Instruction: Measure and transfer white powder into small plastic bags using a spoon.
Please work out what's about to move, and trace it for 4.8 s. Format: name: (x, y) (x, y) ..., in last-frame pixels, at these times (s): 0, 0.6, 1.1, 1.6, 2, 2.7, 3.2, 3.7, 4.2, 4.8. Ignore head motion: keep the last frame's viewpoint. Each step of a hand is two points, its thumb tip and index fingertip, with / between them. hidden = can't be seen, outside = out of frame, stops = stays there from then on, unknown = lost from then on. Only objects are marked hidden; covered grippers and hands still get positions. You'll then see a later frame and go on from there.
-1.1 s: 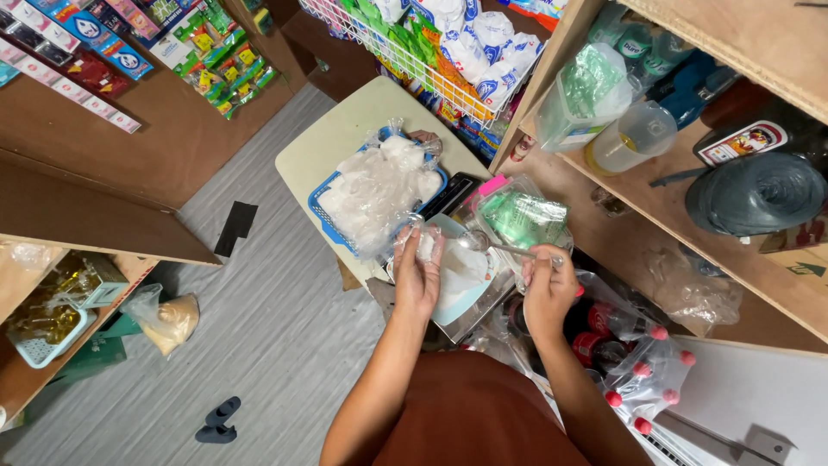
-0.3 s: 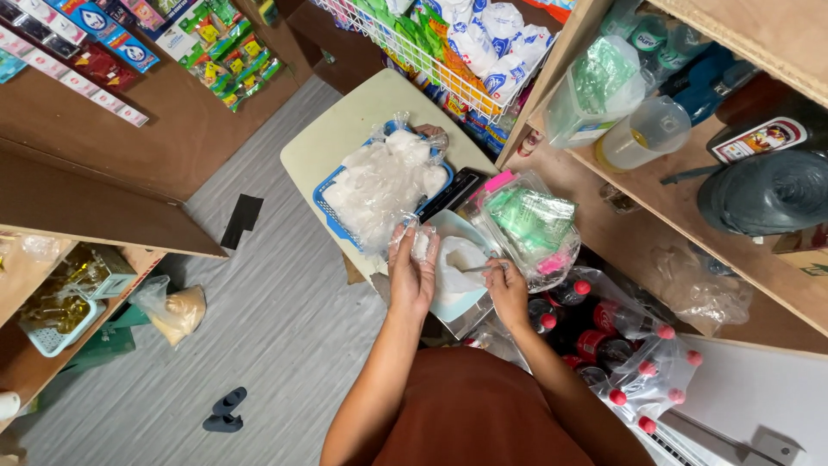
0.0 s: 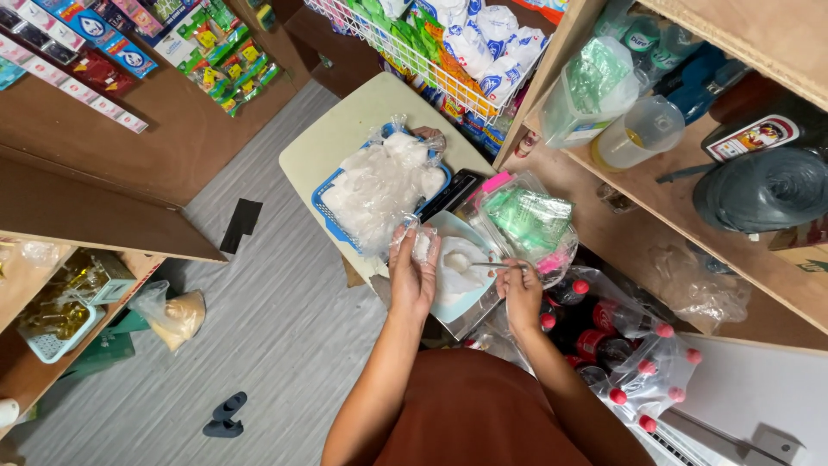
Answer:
metal spoon: (485, 264) (511, 254) (484, 250) (472, 257) (500, 258) (462, 262) (464, 267) (486, 262) (503, 256) (476, 265)
small clear plastic bag of white powder: (418, 245) (431, 243) (449, 247) (439, 247) (418, 247) (404, 251) (410, 250) (410, 250) (427, 249) (437, 259)
left hand: (411, 235)/(403, 224) (418, 232)/(416, 224) (433, 234)/(434, 224) (425, 234)/(426, 226) (403, 235)/(401, 224) (391, 239)/(388, 230) (395, 240)/(394, 229) (394, 237)/(394, 230) (413, 237)/(414, 230) (425, 245)/(422, 234)
right hand: (513, 264)/(506, 261) (553, 252)/(543, 252) (505, 252)/(500, 247) (491, 270)/(485, 259) (535, 268)/(528, 264) (480, 264)/(473, 261) (481, 266)/(473, 264) (517, 263)/(510, 260) (544, 255)/(536, 256) (507, 280)/(502, 270)

